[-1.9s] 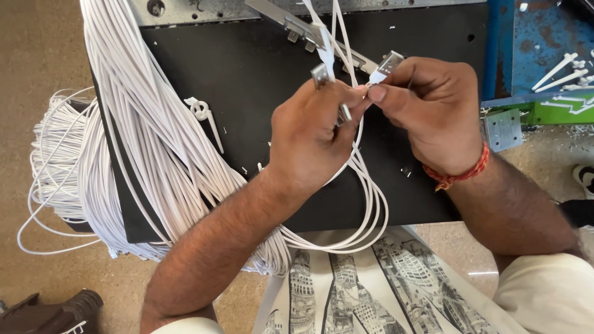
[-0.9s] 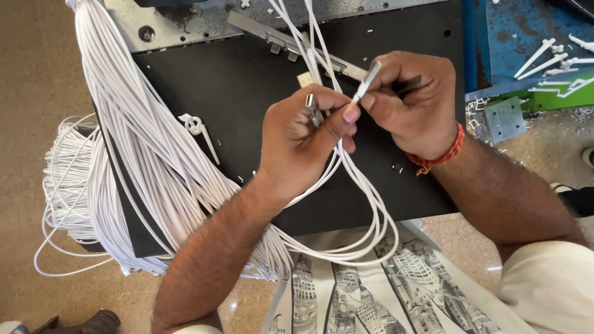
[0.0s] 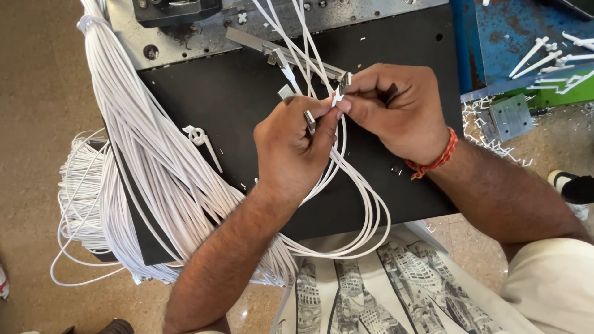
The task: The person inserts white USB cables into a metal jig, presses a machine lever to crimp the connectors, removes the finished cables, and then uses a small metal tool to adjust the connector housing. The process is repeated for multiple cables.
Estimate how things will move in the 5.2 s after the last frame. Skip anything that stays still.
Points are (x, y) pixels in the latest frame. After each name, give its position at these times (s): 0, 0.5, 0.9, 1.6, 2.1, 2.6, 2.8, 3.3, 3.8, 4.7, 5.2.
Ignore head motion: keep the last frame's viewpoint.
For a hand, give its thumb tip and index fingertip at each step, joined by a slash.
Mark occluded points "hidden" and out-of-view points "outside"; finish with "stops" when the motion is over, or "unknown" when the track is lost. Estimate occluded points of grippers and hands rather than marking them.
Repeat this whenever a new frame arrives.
bunch of white USB cables: (338, 148) (340, 152) (328, 157) (331, 162) (326, 169) (324, 162) (325, 162) (329, 169) (307, 148) (334, 146) (337, 152)
small flat metal blade: (386, 94) (389, 94) (393, 89) (401, 93) (401, 85) (399, 73) (382, 81) (384, 115) (386, 149) (348, 81) (351, 101)
left hand: (338, 108)/(325, 108) (345, 115)/(335, 113) (335, 111)/(341, 121) (340, 123)/(342, 129) (318, 115)/(332, 125) (316, 107)/(329, 128) (320, 111)/(332, 134) (333, 118)/(342, 140) (311, 92)/(316, 104) (337, 110)/(336, 97) (345, 117)/(340, 100)
right hand: (347, 102)/(349, 99) (355, 102)/(358, 102) (355, 100)/(354, 99) (352, 103)/(357, 101) (379, 43)/(383, 23) (382, 82)/(374, 69) (358, 93)/(363, 84) (351, 117)/(358, 101) (378, 147)/(383, 148) (344, 88)/(355, 81) (353, 108)/(368, 101)

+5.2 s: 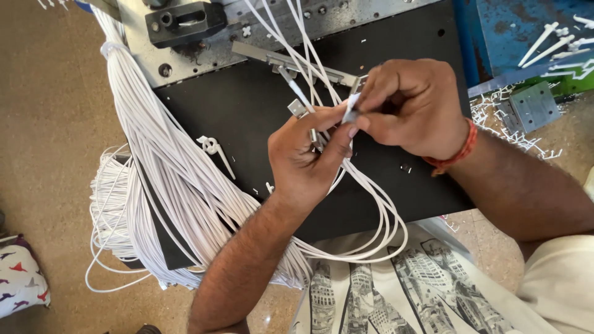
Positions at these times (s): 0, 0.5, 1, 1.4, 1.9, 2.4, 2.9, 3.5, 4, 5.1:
bunch of white USB cables: (346, 161) (343, 159) (341, 165) (362, 158) (355, 155) (359, 156) (355, 157) (392, 204) (435, 179) (430, 180)
metal jig bar with sockets: (295, 64) (295, 64) (295, 64) (295, 64) (295, 64) (295, 64) (295, 64) (295, 64) (295, 64) (392, 90)
small flat metal blade: (355, 114) (352, 109) (377, 70) (390, 71) (373, 75) (358, 85) (400, 31) (414, 30) stops
left hand: (353, 126)/(346, 110) (343, 124)/(345, 112) (338, 118)/(348, 111) (349, 129)/(360, 116) (353, 135)/(363, 111) (360, 135)/(360, 121) (349, 125)/(352, 129) (349, 153)/(351, 98) (330, 73)/(325, 79) (361, 138)/(343, 127)
right hand: (360, 117)/(375, 109) (361, 104)/(370, 100) (380, 83)/(384, 72) (385, 84)/(396, 72) (374, 78)/(383, 66) (367, 93)/(377, 84) (376, 50)/(387, 29) (362, 179)/(337, 168) (430, 140)/(417, 131) (394, 133)/(393, 126)

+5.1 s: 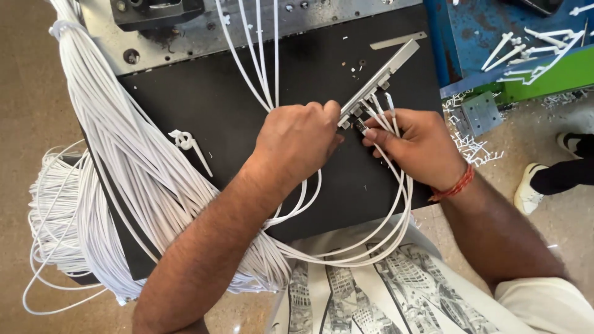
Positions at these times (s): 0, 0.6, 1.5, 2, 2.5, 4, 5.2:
bunch of white USB cables: (403, 176) (405, 171) (394, 180) (400, 195) (398, 210) (383, 188) (377, 190)
metal jig bar with sockets: (369, 88) (365, 79) (360, 87) (362, 86) (351, 85) (341, 49) (341, 49)
left hand: (338, 136)/(321, 125) (338, 136)/(321, 127) (335, 141)/(318, 130) (332, 139)/(320, 122) (326, 136)/(316, 125) (376, 162)/(382, 151) (364, 155)/(366, 142)
right hand: (369, 131)/(367, 124) (367, 128)/(360, 129) (350, 126)/(347, 128) (355, 150)/(364, 128) (347, 138)/(348, 132) (365, 156)/(371, 147) (359, 153)/(365, 145)

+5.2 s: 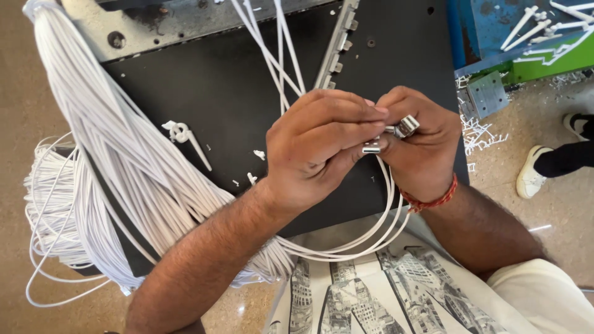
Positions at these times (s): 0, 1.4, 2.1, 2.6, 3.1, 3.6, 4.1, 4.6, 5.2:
bunch of white USB cables: (388, 178) (379, 175) (383, 175) (397, 166) (389, 154) (386, 152) (395, 161) (381, 151) (366, 146)
small flat metal blade: hidden hidden hidden hidden hidden outside (394, 56) (420, 125) (404, 130)
left hand: (374, 140)/(379, 126) (358, 127)/(363, 123) (357, 128)/(355, 112) (348, 116)/(369, 99) (340, 102)/(360, 77) (341, 100)/(359, 76) (343, 99)/(355, 75) (337, 103)/(354, 77) (339, 106)/(349, 79)
right hand: (367, 137)/(374, 128) (351, 123)/(361, 106) (351, 120)/(360, 103) (344, 49)/outside outside outside (432, 31)/(413, 34) (419, 116)/(423, 94) (369, 128)/(387, 109)

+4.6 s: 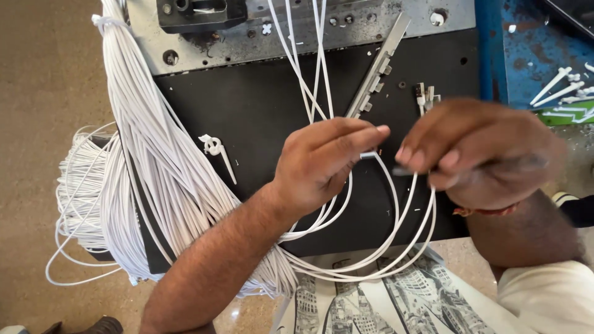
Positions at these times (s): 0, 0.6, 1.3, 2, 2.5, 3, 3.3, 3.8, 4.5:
bunch of white USB cables: (397, 195) (384, 189) (380, 187) (401, 193) (401, 197) (401, 199) stops
small flat metal blade: (436, 174) (412, 172) (418, 182) (436, 146) (425, 177) (421, 176) (418, 174) (407, 175) (411, 160)
left hand: (360, 143)/(380, 125) (362, 147)/(376, 128) (362, 145)/(370, 126) (356, 145)/(368, 131) (365, 144)/(372, 135) (363, 148)/(372, 137) (367, 149)/(373, 138) (360, 150)/(368, 136) (358, 151)/(366, 132)
right hand: (438, 173)/(444, 154) (389, 174)/(408, 161) (371, 176)/(393, 162) (392, 153)/(406, 141) (407, 178)/(424, 159) (398, 184)/(415, 166) (399, 177)/(416, 158) (386, 181)/(406, 166) (386, 160)/(399, 150)

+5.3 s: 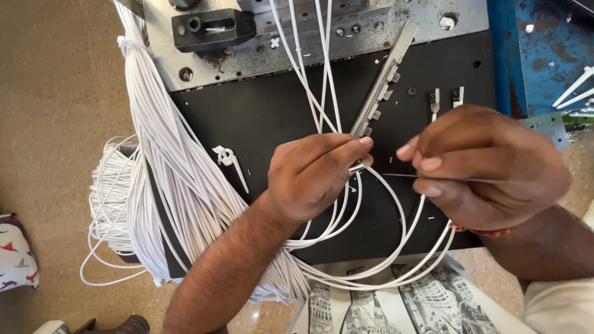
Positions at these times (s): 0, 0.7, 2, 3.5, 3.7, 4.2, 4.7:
bunch of white USB cables: (403, 210) (397, 211) (378, 215) (392, 204) (391, 206) (394, 209) (390, 214)
small flat metal blade: (442, 178) (443, 207) (399, 104) (450, 187) (432, 184) (428, 182) (415, 171)
left hand: (361, 154)/(366, 140) (366, 161)/(374, 145) (360, 137)/(361, 134) (346, 139)/(365, 130) (349, 143)/(367, 130) (362, 146)/(374, 133) (363, 145)/(365, 131)
right hand: (418, 188)/(426, 166) (400, 227)/(414, 192) (365, 117)/(368, 111) (403, 175)/(417, 168) (386, 171)/(397, 165) (383, 160)/(389, 158) (364, 146)/(376, 140)

